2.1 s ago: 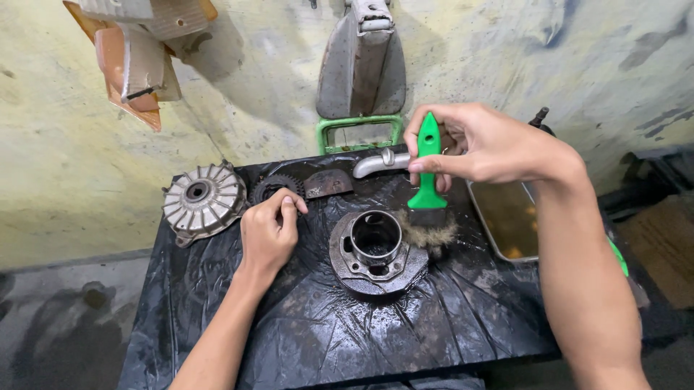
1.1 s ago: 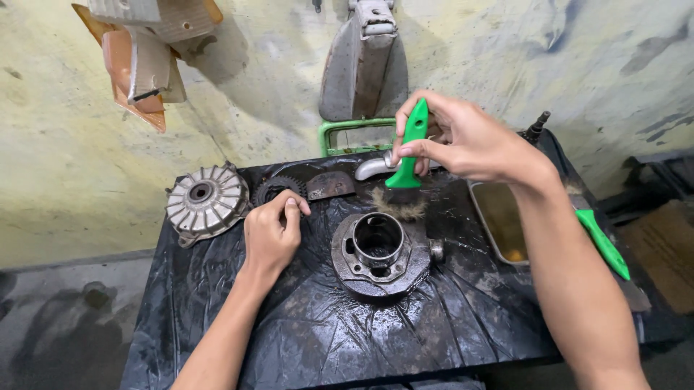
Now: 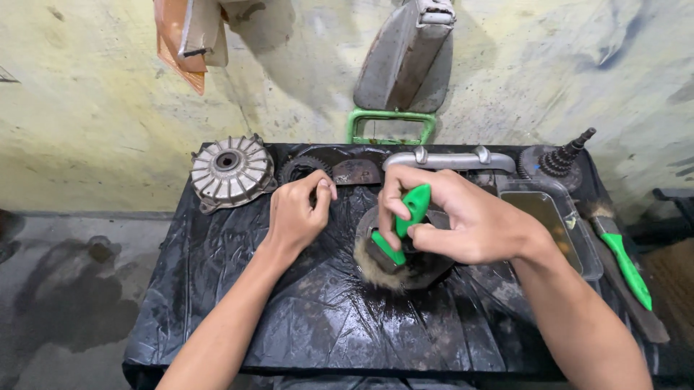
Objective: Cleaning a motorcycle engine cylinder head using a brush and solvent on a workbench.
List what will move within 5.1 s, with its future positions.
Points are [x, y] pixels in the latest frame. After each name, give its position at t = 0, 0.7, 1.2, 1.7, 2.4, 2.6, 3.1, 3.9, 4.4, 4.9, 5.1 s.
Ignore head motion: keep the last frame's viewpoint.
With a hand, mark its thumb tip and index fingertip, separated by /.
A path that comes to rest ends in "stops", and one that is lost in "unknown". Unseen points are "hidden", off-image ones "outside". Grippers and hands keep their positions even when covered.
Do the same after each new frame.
green-handled paintbrush: [395, 241] [469, 224] [484, 178] [468, 171] [468, 182] [464, 168] [473, 188] [470, 178] [466, 163] stops
left hand: [324, 184]/[330, 199] [325, 184]/[332, 199] [324, 184]/[332, 200] [325, 183]/[334, 200] [327, 185]/[334, 200] [328, 185]/[336, 201] [321, 182]/[324, 201] [323, 184]/[320, 201] [322, 183]/[316, 204] stops
right hand: [416, 236]/[413, 220] [459, 213]/[450, 212] [472, 149]/[476, 148] [462, 138]/[456, 127] [458, 148]/[452, 139] [457, 133]/[451, 124] [458, 151]/[450, 143] [457, 140]/[453, 133] [459, 125]/[458, 117] [459, 129]/[456, 122] [460, 121]/[458, 114]

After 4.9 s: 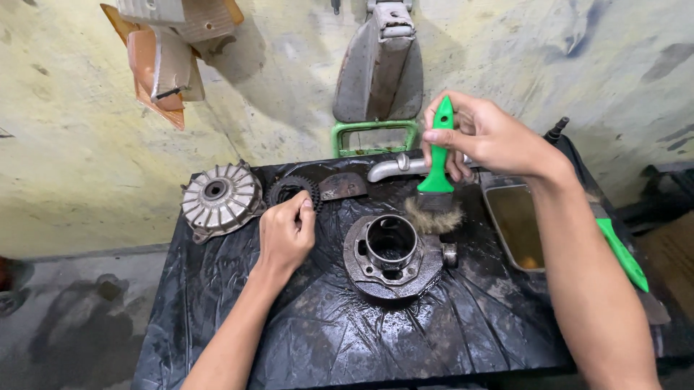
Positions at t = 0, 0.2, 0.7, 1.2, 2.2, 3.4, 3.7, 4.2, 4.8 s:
green-handled paintbrush: [437, 171] [436, 167] [434, 164] [442, 188] [435, 177] [362, 221] [384, 256] [456, 198] [450, 197]
right hand: [426, 136]/[422, 129] [425, 128]/[423, 121] [425, 129]/[421, 121] [424, 157]/[418, 147] [419, 142]/[415, 133] [363, 215]/[361, 208] [387, 245]/[386, 242] [446, 167]/[441, 173] [436, 160]/[434, 166]

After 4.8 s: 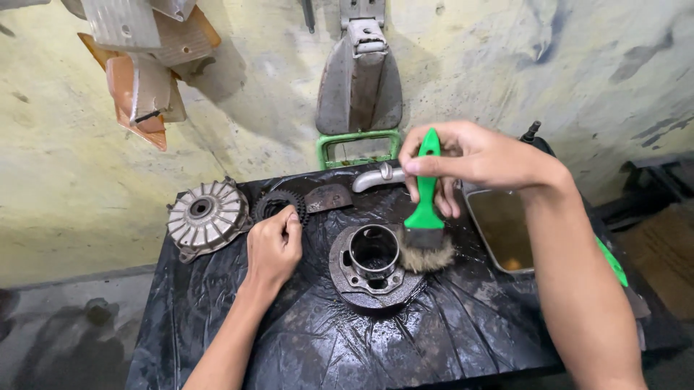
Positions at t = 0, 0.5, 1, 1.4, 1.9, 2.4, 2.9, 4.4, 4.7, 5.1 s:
green-handled paintbrush: [425, 205] [416, 177] [345, 210] [354, 259] [419, 234] [421, 211] [420, 189] [364, 268] [400, 270] [396, 259]
right hand: [409, 170]/[408, 175] [405, 136]/[401, 134] [338, 196]/[332, 188] [354, 247]/[345, 245] [405, 205]/[402, 210] [402, 181]/[401, 190] [406, 150]/[405, 161] [366, 255]/[367, 259] [392, 247]/[392, 264] [391, 246]/[387, 248]

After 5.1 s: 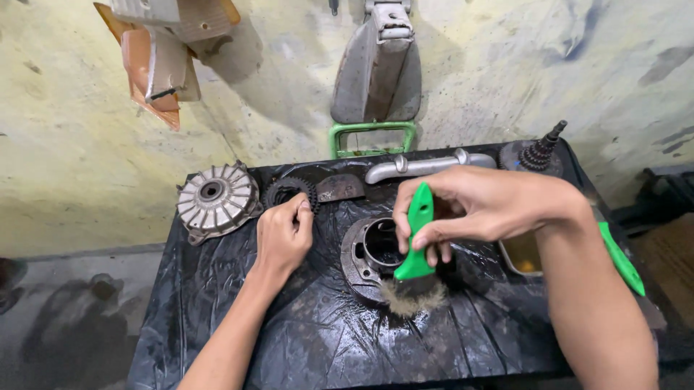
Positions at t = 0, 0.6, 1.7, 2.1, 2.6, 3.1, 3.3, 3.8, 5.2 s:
green-handled paintbrush: [416, 255] [451, 185] [455, 199] [450, 212] [445, 181] [440, 168] [447, 202] [441, 190] [374, 255]
right hand: [412, 240]/[407, 242] [449, 170]/[441, 159] [447, 185]/[452, 179] [448, 197]/[441, 188] [442, 157]/[440, 150] [432, 147]/[439, 135] [436, 180]/[429, 168] [427, 171]/[429, 157] [377, 250]/[377, 243]

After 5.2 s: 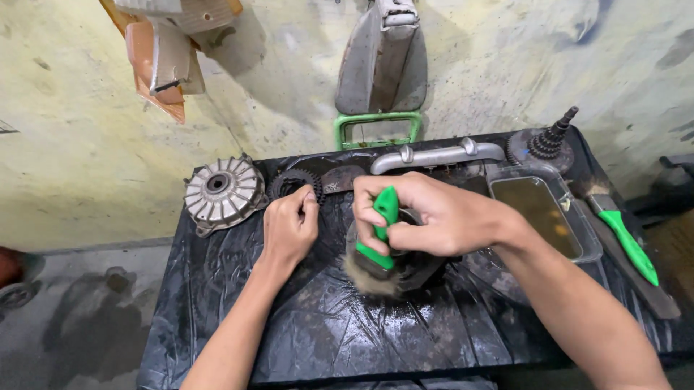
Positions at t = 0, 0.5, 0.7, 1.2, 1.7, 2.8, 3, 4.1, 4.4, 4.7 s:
green-handled paintbrush: [377, 245] [450, 195] [444, 180] [445, 166] [446, 188] [453, 175] [448, 184] [444, 153] [434, 157] [424, 166]
right hand: [380, 240]/[381, 233] [441, 167]/[438, 164] [425, 155]/[428, 150] [433, 128]/[440, 129] [427, 160]/[426, 153] [440, 149]/[435, 147] [432, 155]/[428, 147] [437, 122]/[437, 112] [427, 124]/[431, 119] [409, 137]/[411, 137]

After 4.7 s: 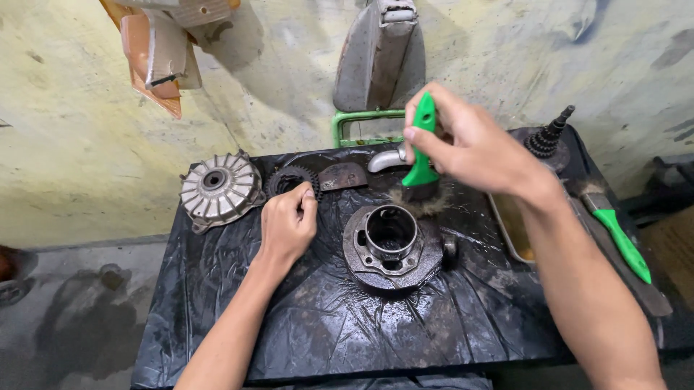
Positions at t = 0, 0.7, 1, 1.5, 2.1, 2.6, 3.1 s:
green-handled paintbrush: [422, 163] [413, 257] [453, 187] [447, 186] [442, 159] [444, 172] [441, 157]
right hand: [408, 133]/[409, 133] [412, 242]/[411, 244] [442, 166]/[440, 171] [432, 153]/[429, 162] [429, 117]/[433, 125] [431, 124]/[427, 132] [429, 112]/[428, 120]

